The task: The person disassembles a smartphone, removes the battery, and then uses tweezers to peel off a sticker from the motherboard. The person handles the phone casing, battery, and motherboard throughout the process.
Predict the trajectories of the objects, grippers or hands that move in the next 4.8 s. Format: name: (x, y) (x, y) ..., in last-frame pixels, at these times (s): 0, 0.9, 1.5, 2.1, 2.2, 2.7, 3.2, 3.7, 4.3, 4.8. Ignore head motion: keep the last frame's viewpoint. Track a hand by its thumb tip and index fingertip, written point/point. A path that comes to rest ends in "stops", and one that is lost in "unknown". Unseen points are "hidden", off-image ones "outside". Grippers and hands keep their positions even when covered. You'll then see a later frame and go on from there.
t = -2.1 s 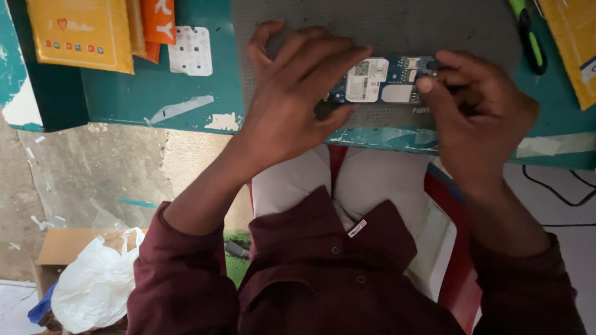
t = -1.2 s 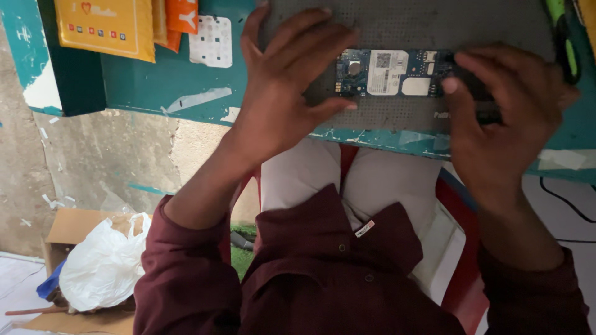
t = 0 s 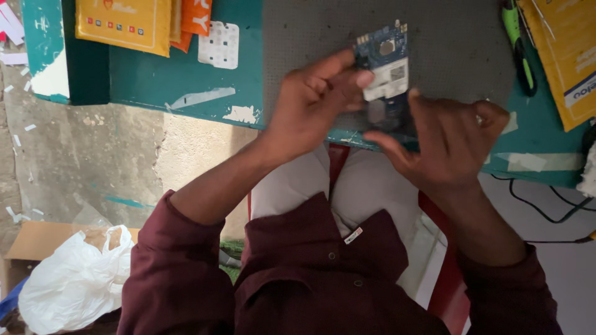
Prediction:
blue phone motherboard: (387, 82) (388, 67) (385, 67) (378, 66) (378, 62) (380, 56) (384, 58) (387, 60) (387, 64) (390, 64)
metal tweezers: (524, 19) (524, 19) (524, 19) (524, 19) (524, 19) (524, 19) outside outside outside (552, 38)
metal shield cover with white barcode sticker: (386, 80) (388, 68) (385, 68) (379, 66) (379, 64) (381, 56) (387, 56) (389, 57) stops
left hand: (367, 79)/(381, 48) (375, 55)/(387, 57) (369, 52)/(383, 45) (367, 47)/(374, 40) (366, 45)/(374, 38) (367, 38)/(378, 39) (372, 36)/(378, 40) (376, 36)/(386, 26) (378, 39)/(390, 37) (378, 41)/(392, 32)
right hand: (369, 139)/(418, 98) (385, 110)/(401, 78) (383, 111)/(397, 80) (388, 108)/(404, 78) (407, 92)/(423, 65) (539, 43)/(553, 6) (578, 30)/(593, 0) outside (550, 50)/(587, 8) (459, 90)/(510, 36)

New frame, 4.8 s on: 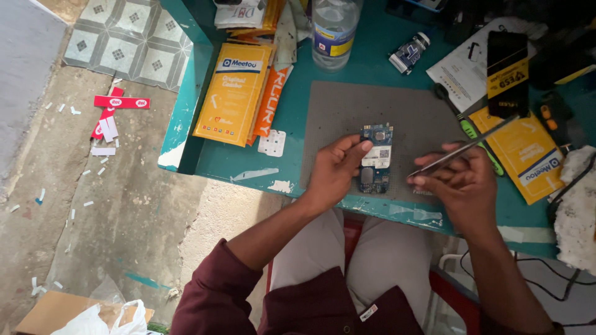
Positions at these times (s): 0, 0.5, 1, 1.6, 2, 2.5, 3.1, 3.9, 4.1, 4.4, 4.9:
blue phone motherboard: (376, 159) (377, 163) (376, 162) (372, 164) (375, 168) (374, 167) (375, 170) (377, 173) (377, 175) stops
metal tweezers: (466, 147) (460, 158) (472, 174) (434, 189) (428, 190) (422, 192) (422, 194) (418, 194) (413, 194) (404, 197) (398, 199)
metal shield cover with white barcode sticker: (377, 156) (378, 161) (377, 159) (372, 163) (375, 168) (375, 168) (376, 170) (378, 175) (378, 176) stops
left hand: (367, 145)/(376, 143) (369, 147)/(376, 143) (368, 146)/(376, 143) (361, 149)/(367, 146) (365, 156)/(372, 153) (366, 159)/(371, 153) (366, 161)/(372, 157) (371, 167)/(375, 161) (371, 170)/(376, 160) stops
right hand: (423, 177)/(444, 147) (425, 173)/(442, 156) (435, 172)/(449, 161) (413, 184)/(421, 167) (409, 186)/(419, 171) (404, 193)/(413, 179) (408, 195)/(417, 182) (403, 194)/(412, 180) (401, 196)/(409, 181) (392, 195)/(399, 183) (387, 196)/(394, 186)

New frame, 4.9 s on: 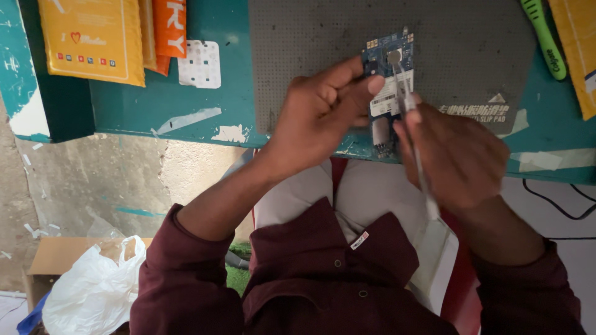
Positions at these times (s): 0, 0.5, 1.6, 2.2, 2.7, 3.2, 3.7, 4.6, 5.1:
blue phone motherboard: (389, 93) (375, 73) (379, 74) (378, 71) (374, 67) (392, 76) (409, 89) stops
metal tweezers: (415, 141) (460, 134) (424, 161) (399, 158) (410, 158) (453, 104) (431, 118) (417, 126) (434, 125)
metal shield cover with white barcode sticker: (390, 95) (375, 69) (379, 66) (378, 65) (373, 60) (393, 77) (407, 91) (404, 97) (406, 98)
left hand: (374, 88)/(387, 60) (349, 55)/(362, 39) (358, 59)/(366, 41) (356, 54)/(369, 44) (351, 49)/(363, 38) (365, 74)/(381, 39) (385, 102)/(394, 57) (384, 107)/(397, 61) (384, 109)/(394, 64)
right hand: (398, 125)/(411, 112) (425, 127)/(439, 102) (392, 143)/(402, 124) (380, 137)/(383, 126) (391, 144)/(400, 129) (400, 110)/(410, 97) (386, 114)/(413, 89) (391, 119)/(412, 91) (380, 131)/(419, 89)

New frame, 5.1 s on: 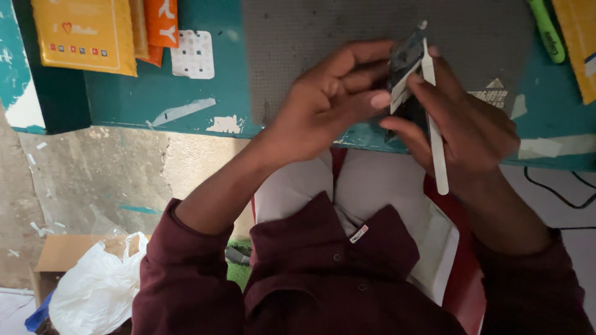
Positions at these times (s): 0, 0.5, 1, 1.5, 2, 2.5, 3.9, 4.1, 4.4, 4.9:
blue phone motherboard: (405, 82) (392, 82) (375, 49) (376, 52) (378, 52) (380, 54) (388, 65) (397, 88) (392, 77) (386, 67)
metal tweezers: (433, 114) (429, 114) (460, 133) (455, 132) (443, 142) (429, 149) (450, 144) (436, 155) (436, 155) (448, 158)
metal shield cover with white barcode sticker: (403, 87) (389, 83) (370, 46) (372, 49) (373, 48) (376, 52) (383, 62) (400, 78) (394, 68) (385, 64)
left hand: (381, 99)/(390, 53) (379, 108)/(382, 26) (365, 76)/(348, 11) (366, 79)/(348, 12) (366, 76)/(345, 17) (368, 81)/(346, 27) (374, 93)/(351, 37) (381, 107)/(364, 54) (379, 103)/(360, 46) (375, 95)/(356, 37)
right hand: (379, 121)/(416, 77) (383, 118)/(411, 85) (437, 137)/(444, 110) (418, 122)/(430, 105) (398, 129)/(413, 108) (388, 132)/(404, 121) (411, 140)/(422, 120) (392, 146)/(408, 128) (392, 157)/(408, 132) (419, 182)/(427, 149)

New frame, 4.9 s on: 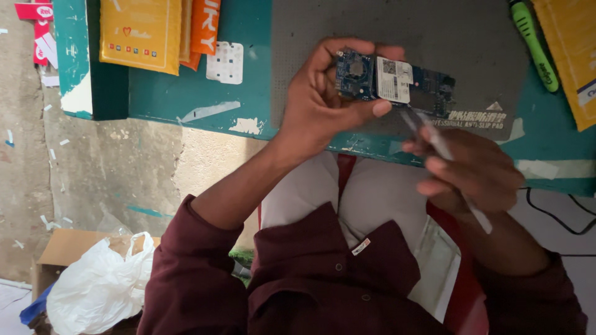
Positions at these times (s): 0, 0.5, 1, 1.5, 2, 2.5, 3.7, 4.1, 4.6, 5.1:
blue phone motherboard: (395, 83) (402, 106) (399, 114) (397, 117) (397, 118) (394, 116) (387, 109) (386, 108) (379, 134) (398, 149)
metal tweezers: (449, 166) (462, 126) (466, 130) (494, 117) (493, 121) (456, 140) (436, 145) (479, 87) (468, 55) (468, 55)
metal shield cover with white barcode sticker: (394, 80) (400, 104) (411, 106) (427, 102) (426, 106) (405, 115) (395, 111) (382, 101) (375, 122) (394, 138)
left hand: (384, 107)/(369, 55) (388, 131)/(380, 82) (388, 136)/(387, 83) (384, 138)/(389, 82) (383, 138)/(392, 79) (386, 136)/(391, 78) (383, 129)/(386, 79) (363, 113)/(374, 64) (352, 120)/(386, 80) (366, 137)/(397, 101)
right hand: (422, 187)/(430, 156) (410, 126)/(420, 112) (428, 127)/(430, 111) (454, 99)/(450, 89) (450, 105)/(452, 102) (397, 139)/(414, 125) (388, 136)/(407, 122) (484, 80)/(478, 51) (410, 147)/(417, 124) (402, 150)/(419, 142)

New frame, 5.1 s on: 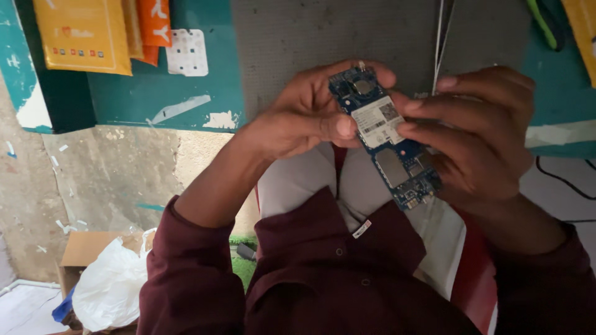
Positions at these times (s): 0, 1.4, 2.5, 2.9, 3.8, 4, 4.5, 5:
blue phone motherboard: (385, 135) (421, 158) (413, 175) (395, 178) (388, 173) (386, 171) (393, 166) (436, 187)
metal shield cover with white barcode sticker: (379, 123) (409, 130) (415, 148) (412, 152) (409, 151) (407, 152) (411, 144) (426, 159)
left hand: (348, 125)/(381, 81) (389, 149)/(400, 152) (382, 148)/(382, 155) (385, 152)/(373, 147) (393, 132)/(380, 133) (394, 131)/(381, 131) (391, 117)/(384, 129) (390, 142)/(383, 143)
right hand: (389, 135)/(406, 125) (423, 152)/(444, 147) (412, 152)/(454, 152) (444, 118)/(466, 140) (405, 180)/(438, 189) (413, 175)/(435, 186) (422, 147)/(443, 171) (440, 134)/(463, 142)

